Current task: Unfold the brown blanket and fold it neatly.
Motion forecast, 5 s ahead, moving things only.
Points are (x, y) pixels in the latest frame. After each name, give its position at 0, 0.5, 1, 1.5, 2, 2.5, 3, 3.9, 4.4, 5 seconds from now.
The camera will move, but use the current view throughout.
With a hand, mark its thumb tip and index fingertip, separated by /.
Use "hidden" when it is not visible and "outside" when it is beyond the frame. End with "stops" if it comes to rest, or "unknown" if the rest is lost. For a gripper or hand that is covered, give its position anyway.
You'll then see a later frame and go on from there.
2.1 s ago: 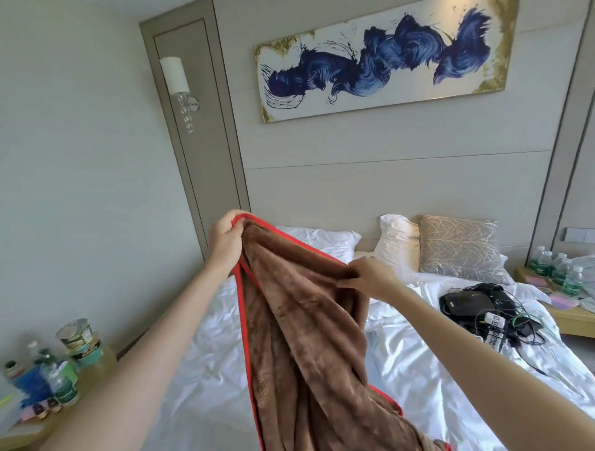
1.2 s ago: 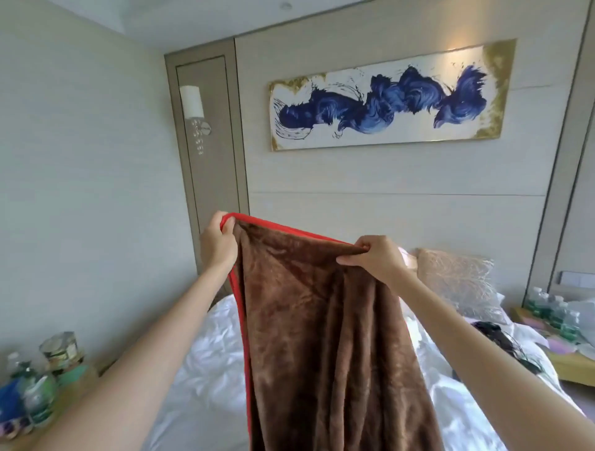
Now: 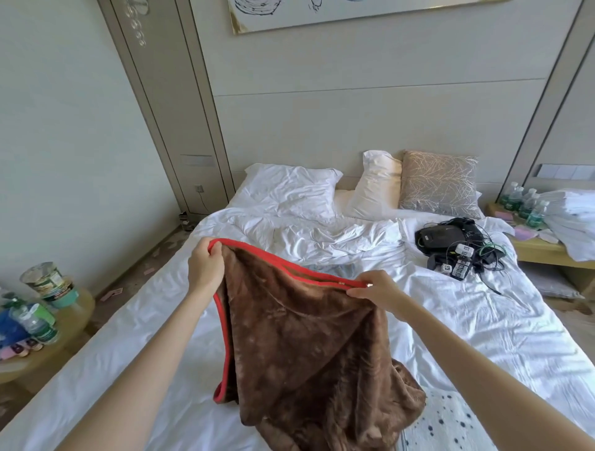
brown blanket with red trim: (311, 353) (322, 368) (309, 342) (312, 351) (308, 357) (308, 359) (304, 354) (304, 366) (303, 366) (317, 369)
left hand: (215, 243)/(222, 246) (320, 283)/(318, 280) (258, 231)/(252, 239) (300, 252)/(307, 251) (300, 258)/(301, 259) (297, 255)/(297, 258) (272, 252)/(273, 254) (284, 264)/(286, 267) (274, 271)/(273, 272) (313, 285)/(303, 290)
right hand: (348, 294)/(351, 293) (320, 275)/(322, 274) (361, 288)/(381, 313) (321, 268)/(315, 260) (323, 261)/(326, 260) (332, 285)/(317, 282) (351, 308)/(348, 301) (319, 320)/(321, 277) (345, 302)/(348, 304) (317, 272)/(325, 274)

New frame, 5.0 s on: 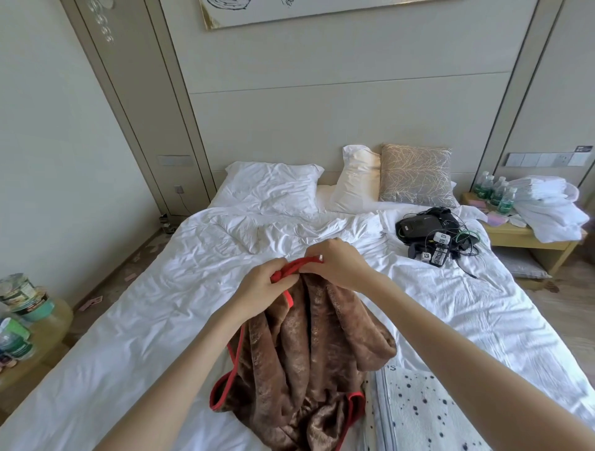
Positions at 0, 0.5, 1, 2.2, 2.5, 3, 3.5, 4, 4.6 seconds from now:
brown blanket with red trim: (302, 358) (298, 348) (293, 348) (293, 338) (296, 333) (324, 306) (329, 371) (326, 367) (326, 367)
left hand: (296, 277)/(286, 283) (263, 256)/(255, 269) (274, 254)/(262, 266) (230, 250)/(227, 265) (229, 252)/(229, 267) (251, 234)/(257, 241) (306, 283)/(298, 287) (332, 273)/(330, 275) (345, 274)/(346, 273)
right hand: (299, 264)/(307, 266) (312, 267)/(346, 279) (346, 272)/(330, 260) (404, 297)/(400, 305) (398, 279)/(398, 281) (456, 227)/(446, 234) (395, 278)/(407, 284) (345, 273)/(338, 274) (336, 273)/(344, 274)

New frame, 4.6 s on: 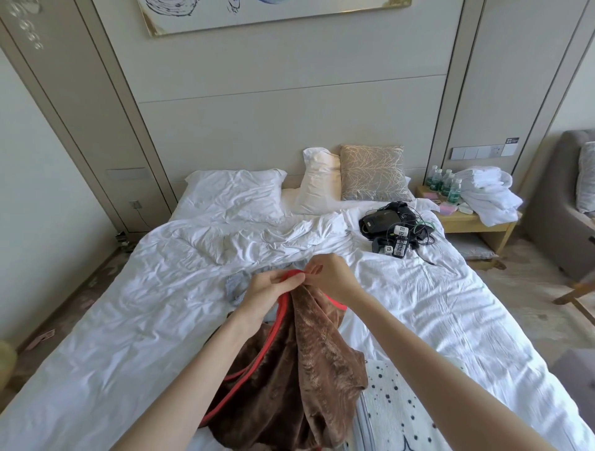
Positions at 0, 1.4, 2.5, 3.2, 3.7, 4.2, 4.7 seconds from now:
brown blanket with red trim: (293, 372) (265, 355) (154, 437) hidden outside outside outside
left hand: (303, 278)/(305, 275) (164, 264)/(181, 249) outside unknown
right hand: (297, 276)/(305, 277) (340, 301)/(336, 300) (280, 287)/(274, 280) unknown

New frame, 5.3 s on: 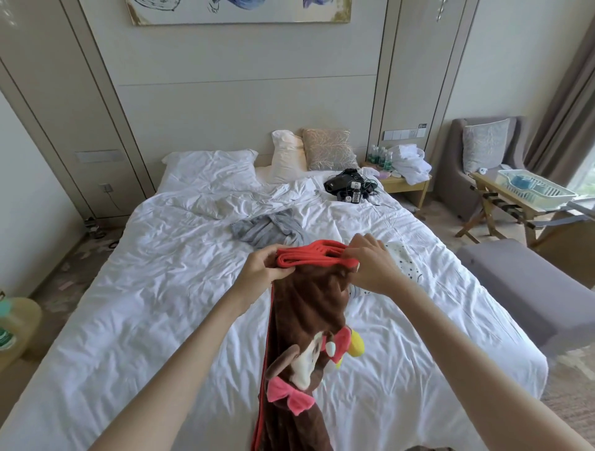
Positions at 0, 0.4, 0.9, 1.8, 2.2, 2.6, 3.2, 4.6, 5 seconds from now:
brown blanket with red trim: (305, 349) (320, 395) (352, 426) (258, 165) (205, 40) (227, 193) (239, 316) (240, 305) (244, 294)
left hand: (292, 270)/(296, 253) (281, 287)/(286, 272) (281, 262)/(285, 247) (202, 53)/(202, 59) outside (191, 176)/(193, 172) (206, 398)/(212, 379) (212, 271)/(216, 272) (226, 265)/(228, 264)
right hand: (346, 272)/(342, 266) (364, 301)/(386, 297) (430, 280)/(418, 260) (267, 41)/(280, 39) outside (252, 173)/(261, 162) (286, 371)/(278, 360) (251, 271)/(246, 270) (246, 260)/(248, 259)

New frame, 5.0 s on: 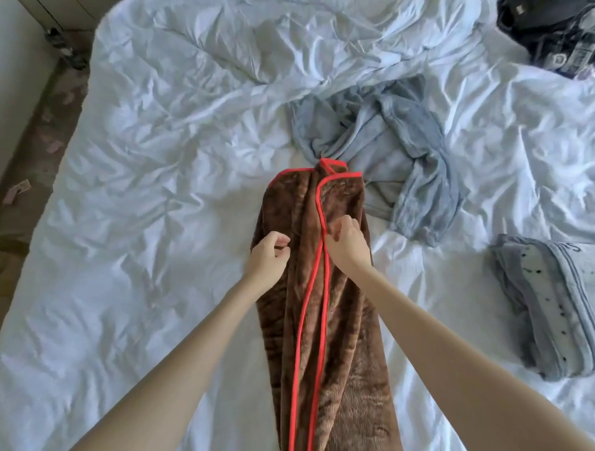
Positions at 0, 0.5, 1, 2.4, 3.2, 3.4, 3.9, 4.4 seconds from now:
brown blanket with red trim: (324, 321) (318, 285) (318, 272) (315, 258) (317, 257) (316, 254) (322, 260) (325, 255)
left hand: (287, 246)/(290, 241) (278, 214)/(287, 206) (304, 184)/(304, 178) (270, 195)/(271, 181) (282, 187)/(277, 184) (266, 181)/(260, 180) (279, 192)/(270, 193) (267, 173)/(263, 172)
right hand: (331, 236)/(335, 230) (355, 217)/(361, 217) (337, 209)/(342, 170) (306, 196)/(303, 187) (343, 188)/(349, 180) (362, 178)/(364, 177) (387, 188)/(390, 185) (428, 183)/(438, 177)

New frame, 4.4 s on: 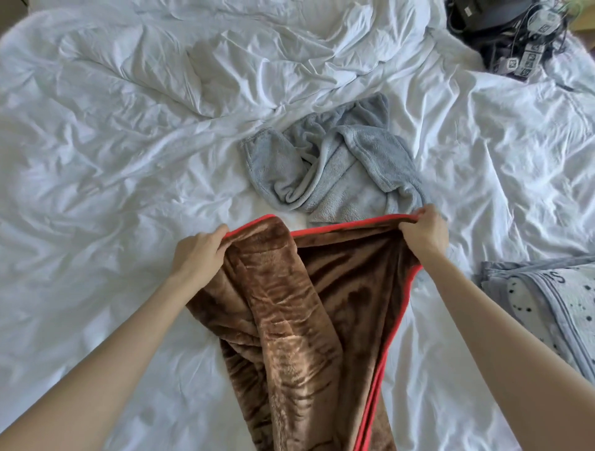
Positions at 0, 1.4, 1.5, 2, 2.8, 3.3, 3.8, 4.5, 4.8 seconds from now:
brown blanket with red trim: (307, 325) (289, 353) (289, 354) (281, 347) (290, 330) (283, 326) (283, 326) (292, 377) outside
left hand: (227, 239)/(221, 237) (255, 252)/(254, 241) (258, 254)/(248, 242) (199, 257)/(199, 261) (233, 244)/(233, 245) (208, 229)/(211, 231) (223, 235)/(207, 219) (238, 283)/(233, 263) (250, 397)/(235, 374)
right hand: (406, 227)/(416, 218) (253, 245)/(258, 241) (246, 234)/(254, 233) (287, 238)/(274, 219) (308, 219)/(306, 214) (286, 214)/(312, 214) (295, 215)/(307, 207) (311, 253)/(311, 236) (366, 367)/(348, 342)

